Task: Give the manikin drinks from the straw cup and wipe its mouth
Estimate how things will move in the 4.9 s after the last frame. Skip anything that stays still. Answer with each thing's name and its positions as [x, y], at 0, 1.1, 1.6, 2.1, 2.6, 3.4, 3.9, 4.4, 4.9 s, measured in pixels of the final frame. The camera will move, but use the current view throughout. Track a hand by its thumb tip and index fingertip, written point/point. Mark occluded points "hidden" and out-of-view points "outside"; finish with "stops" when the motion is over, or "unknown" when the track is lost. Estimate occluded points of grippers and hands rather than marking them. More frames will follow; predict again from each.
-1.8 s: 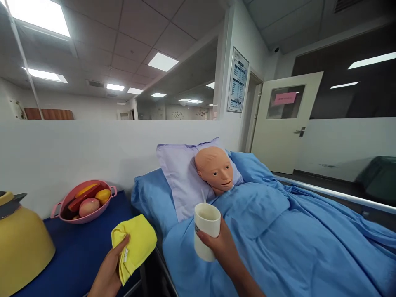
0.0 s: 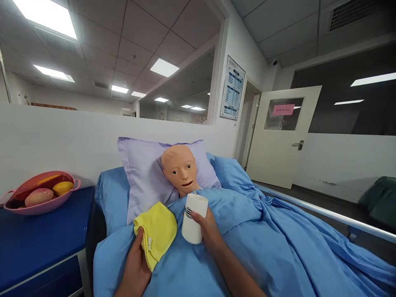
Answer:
white straw cup: [194, 219] [191, 219] [191, 218] [191, 218] [192, 218] [193, 217] [200, 215] [204, 214] [206, 214]
yellow cloth: [157, 232] [158, 237] [159, 238] [158, 237] [158, 238] [159, 236] [173, 185] [191, 190] [202, 188]
left hand: [143, 227]/[155, 219] [144, 232]/[152, 227] [146, 232]/[153, 228] [145, 233]/[153, 226] [147, 232]/[154, 227] [149, 232]/[155, 227] [175, 197]/[177, 187] [193, 201]/[199, 193] [200, 195]/[207, 189]
right hand: [190, 211]/[191, 202] [187, 212]/[187, 204] [190, 209]/[190, 195] [190, 208]/[193, 193] [191, 207]/[194, 193] [191, 209]/[194, 194] [202, 206]/[203, 200] [209, 203]/[207, 198] [211, 202]/[208, 197]

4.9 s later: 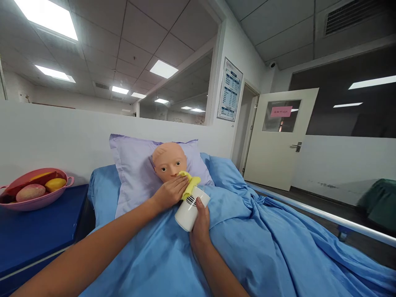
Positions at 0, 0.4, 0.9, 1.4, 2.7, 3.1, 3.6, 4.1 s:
white straw cup: [192, 210] [190, 211] [188, 210] [187, 211] [177, 219] [174, 218] stops
yellow cloth: [189, 184] [182, 189] [177, 192] [176, 192] [152, 210] [153, 211] stops
left hand: [187, 190]/[194, 185] [183, 195]/[190, 189] [176, 200]/[183, 195] [175, 199]/[183, 194] [151, 208]/[155, 202] [146, 208]/[153, 203] stops
right hand: [197, 198]/[195, 193] [194, 198]/[194, 193] [192, 198]/[190, 193] [191, 197]/[190, 193] [173, 209]/[178, 199] [171, 209]/[175, 200] [171, 205]/[175, 199] [171, 206]/[174, 198]

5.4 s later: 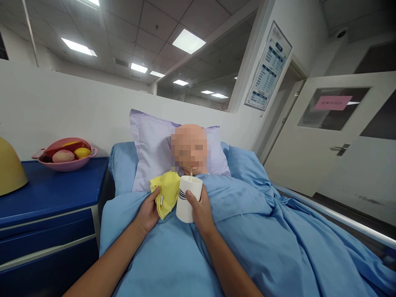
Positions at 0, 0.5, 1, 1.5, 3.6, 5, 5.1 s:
white straw cup: [189, 199] [190, 198] [191, 198] [191, 197] hidden [203, 195] [202, 195]
yellow cloth: [166, 192] [166, 192] [167, 193] [167, 193] [207, 162] [190, 172] [187, 175]
left hand: [162, 188]/[169, 184] [162, 188]/[169, 185] [162, 188]/[169, 185] [162, 189]/[167, 185] [203, 174]/[210, 168] [192, 180]/[195, 181] [181, 181]/[189, 183]

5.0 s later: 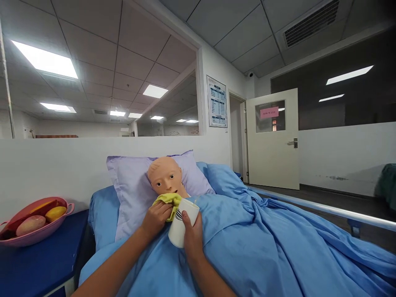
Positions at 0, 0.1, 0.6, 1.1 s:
white straw cup: [183, 223] [183, 224] [184, 229] [91, 244]
yellow cloth: [169, 203] [167, 207] [61, 249] [4, 284]
left hand: [171, 211]/[175, 210] [162, 215]/[171, 215] [42, 256]/[64, 239] outside
right hand: [184, 210]/[187, 208] [184, 211]/[187, 208] [178, 223]/[188, 217] [77, 239]/[98, 228]

